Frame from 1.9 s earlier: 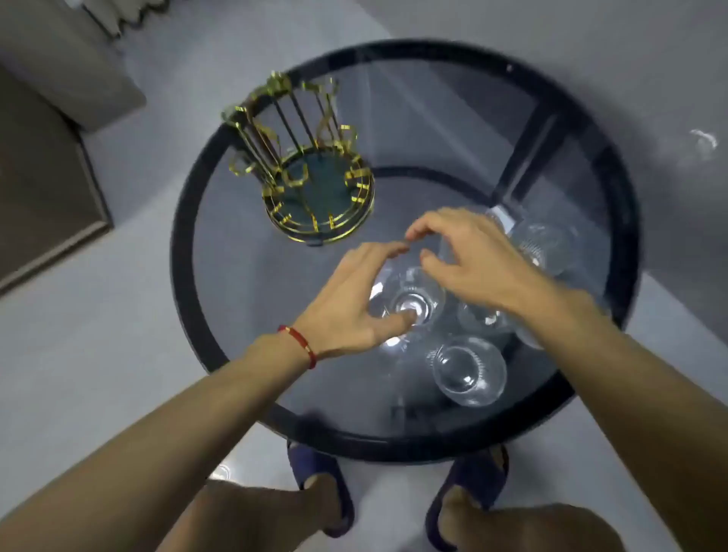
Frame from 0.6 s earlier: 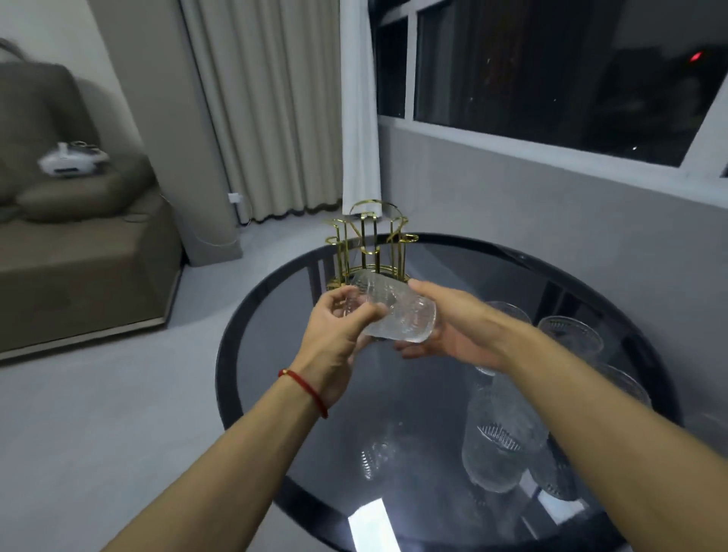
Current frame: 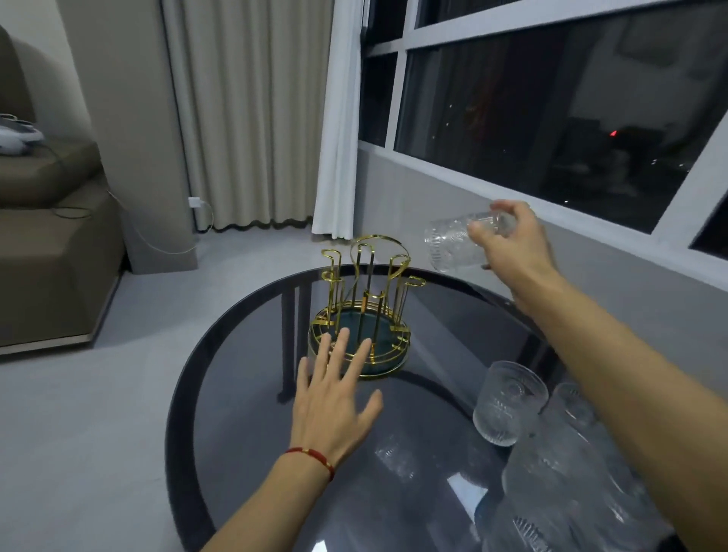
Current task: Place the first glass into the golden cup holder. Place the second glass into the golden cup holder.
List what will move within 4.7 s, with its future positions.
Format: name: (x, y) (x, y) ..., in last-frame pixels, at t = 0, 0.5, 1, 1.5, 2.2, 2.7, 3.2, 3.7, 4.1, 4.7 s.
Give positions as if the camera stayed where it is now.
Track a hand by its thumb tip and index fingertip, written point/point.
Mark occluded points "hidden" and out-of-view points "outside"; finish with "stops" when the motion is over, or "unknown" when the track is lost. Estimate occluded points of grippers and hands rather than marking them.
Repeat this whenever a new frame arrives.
clear ribbed glass: (464, 240) (384, 228) (364, 262) (360, 269) stops
clear ribbed glass: (526, 526) (526, 526) (526, 526) (526, 526) (526, 526) (465, 475) (421, 382) (476, 267) (434, 249) (399, 267)
left hand: (380, 386)/(364, 333) (369, 406)/(350, 364) (368, 415)/(352, 374) (365, 395)/(351, 351) (552, 543)/(507, 439) (502, 507)/(452, 421) (416, 378)/(390, 347) (386, 405)/(368, 357) stops
right hand: (470, 224)/(489, 205) (375, 220)/(395, 194) (362, 259)/(355, 238) (367, 234)/(357, 234) (575, 375)/(543, 355) (553, 502)/(531, 466) (444, 365)/(424, 363) (477, 248)/(515, 245) (428, 231)/(460, 219) (398, 272)/(398, 237)

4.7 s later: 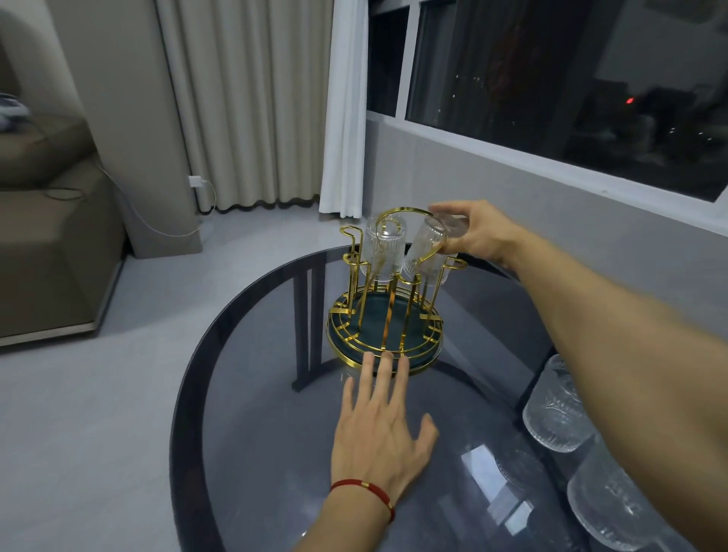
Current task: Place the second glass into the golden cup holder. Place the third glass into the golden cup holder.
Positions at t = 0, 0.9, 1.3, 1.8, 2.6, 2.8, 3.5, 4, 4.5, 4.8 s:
clear ribbed glass: (432, 245) (432, 263) stops
clear ribbed glass: (614, 496) (614, 496) (614, 496) (630, 487) (475, 401) (492, 390) (355, 223) (345, 260) (342, 277) (351, 273)
left hand: (428, 411)/(403, 349) (428, 416)/(412, 359) (595, 523)/(560, 431) (712, 551)/(600, 423) (428, 369)/(419, 349) (414, 400)/(396, 351) (428, 442)/(413, 377) (424, 435)/(410, 378) stops
right hand: (431, 251)/(429, 210) (508, 339)/(476, 319) outside/(641, 543) outside (522, 398)/(481, 392) (526, 389)/(525, 365) (337, 193)/(371, 155) (323, 236)/(350, 216) (342, 248)/(351, 244) (417, 352)/(400, 313)

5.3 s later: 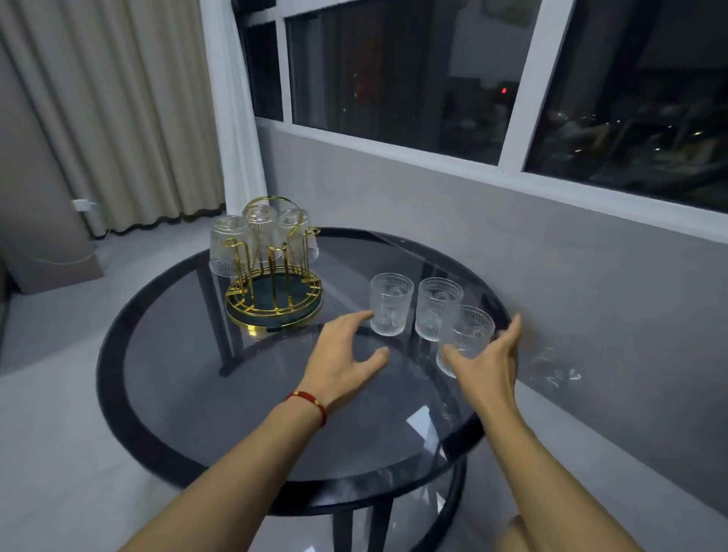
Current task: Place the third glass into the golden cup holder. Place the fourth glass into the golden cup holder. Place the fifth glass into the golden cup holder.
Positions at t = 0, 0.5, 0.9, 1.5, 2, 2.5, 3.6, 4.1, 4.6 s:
clear ribbed glass: (464, 340) (388, 338) (330, 292) (317, 228) (306, 257) stops
clear ribbed glass: (438, 308) (438, 308) (438, 308) (438, 308) (438, 308) (438, 308) (393, 312) (301, 305) (228, 228)
left hand: (385, 349)/(371, 312) (405, 346)/(370, 303) (323, 282)/(305, 282) (297, 332)/(279, 304) (293, 334)/(281, 305) (322, 342)/(332, 302) (375, 337)/(345, 287) (266, 286)/(254, 279) (296, 345)/(287, 313)
right hand: (443, 348)/(514, 318) (369, 373)/(391, 307) (337, 285)/(347, 272) (312, 219)/(335, 190) (295, 253)/(306, 222) (430, 319)/(461, 279) (371, 344)/(403, 295) (311, 300)/(314, 298) (216, 217)/(239, 178)

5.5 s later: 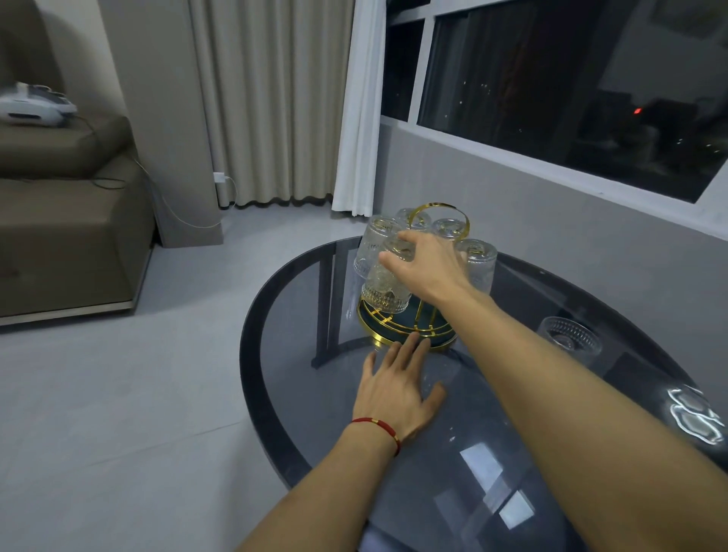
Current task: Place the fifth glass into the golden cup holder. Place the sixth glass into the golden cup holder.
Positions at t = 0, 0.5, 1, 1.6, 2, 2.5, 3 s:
clear ribbed glass: (566, 345) (566, 345) (562, 356) (511, 382) (504, 347) (478, 263) (440, 280)
left hand: (441, 379)/(425, 335) (455, 386)/(448, 338) (487, 385)/(478, 336) (521, 386)/(473, 332) (488, 325)/(449, 304) (438, 383)/(422, 332) (440, 382)/(419, 340)
right hand: (380, 250)/(398, 232) (521, 344)/(537, 306) (530, 372)/(574, 359) (488, 420)/(500, 360) (519, 344)/(509, 330) (467, 254)/(495, 215) (427, 262)/(438, 230)

